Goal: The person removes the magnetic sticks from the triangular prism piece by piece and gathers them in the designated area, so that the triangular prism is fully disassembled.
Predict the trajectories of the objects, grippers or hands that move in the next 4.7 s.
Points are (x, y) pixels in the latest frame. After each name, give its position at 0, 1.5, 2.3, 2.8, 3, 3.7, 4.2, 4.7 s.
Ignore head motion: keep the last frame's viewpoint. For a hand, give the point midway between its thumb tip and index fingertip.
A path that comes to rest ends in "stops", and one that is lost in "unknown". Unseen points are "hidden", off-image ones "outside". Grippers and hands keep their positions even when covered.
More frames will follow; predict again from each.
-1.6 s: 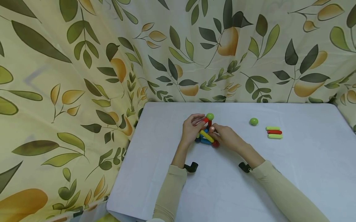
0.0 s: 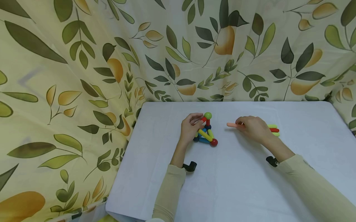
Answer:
long yellow magnetic stick: (205, 135) (205, 135) (205, 135) (204, 135) (204, 135) (204, 135) (208, 134) (213, 130)
right hand: (242, 126) (229, 131) (213, 136) (211, 136) (211, 136) (211, 136) (214, 134) (219, 131)

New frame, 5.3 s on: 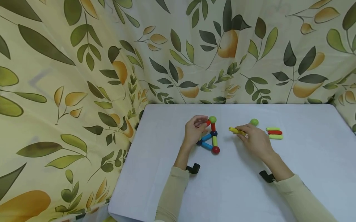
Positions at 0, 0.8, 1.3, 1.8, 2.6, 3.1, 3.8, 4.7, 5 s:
long yellow magnetic stick: (237, 131) (242, 134) stops
right hand: (242, 132) (251, 135) (249, 135) (251, 135) (229, 125) (222, 122) (222, 123) (223, 120) (223, 120)

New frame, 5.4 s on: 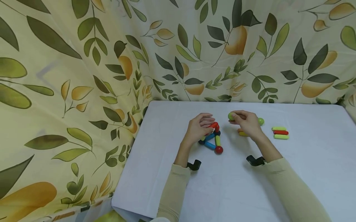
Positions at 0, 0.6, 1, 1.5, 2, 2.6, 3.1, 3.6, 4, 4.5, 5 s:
green magnetic ball: (231, 116) (246, 116) (251, 118) stops
short red magnetic stick: (214, 126) (214, 126) (213, 127) (212, 127) (212, 127) (210, 126) (210, 128) (207, 129) (207, 129) (207, 130) (227, 118)
left hand: (220, 122) (219, 123) (219, 124) (218, 124) (218, 124) (217, 124) (214, 126) (209, 129) (209, 129) (209, 129) (206, 130)
right hand: (236, 114) (249, 116) (255, 117) (256, 120) (242, 116) (219, 123) (219, 125) (218, 124) (217, 124) (218, 124) (236, 116)

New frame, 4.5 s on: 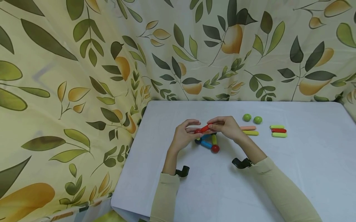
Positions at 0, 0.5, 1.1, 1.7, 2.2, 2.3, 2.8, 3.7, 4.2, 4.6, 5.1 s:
short red magnetic stick: (205, 129) (224, 117) (241, 119) (258, 128) (276, 135) (280, 137) (283, 141) stops
right hand: (216, 124) (233, 114) (250, 119) (265, 129) (282, 135) (287, 137) (292, 141) (272, 134) (245, 130) (228, 129) (219, 130)

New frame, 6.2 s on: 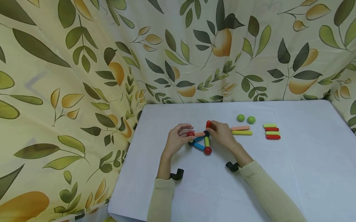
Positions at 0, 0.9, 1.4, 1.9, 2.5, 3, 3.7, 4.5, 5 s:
short red magnetic stick: (209, 125) (224, 128) (241, 131) (257, 134) (273, 140) stops
right hand: (213, 127) (231, 131) (248, 134) (264, 137) (279, 142) (285, 142) (279, 136) (236, 130) (217, 132)

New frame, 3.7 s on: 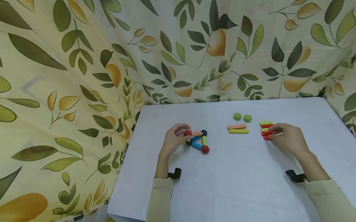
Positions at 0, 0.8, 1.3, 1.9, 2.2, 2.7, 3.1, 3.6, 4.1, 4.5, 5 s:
long pink magnetic stick: (197, 134) (197, 134) (197, 134) (196, 133) (196, 134) (197, 134) (196, 134) (199, 130) (202, 127) (204, 127) (215, 127)
right hand: (275, 134) (232, 129) (214, 131) (202, 134) (201, 134) (202, 134) (202, 134) (205, 130) (208, 128) (210, 126) (221, 127)

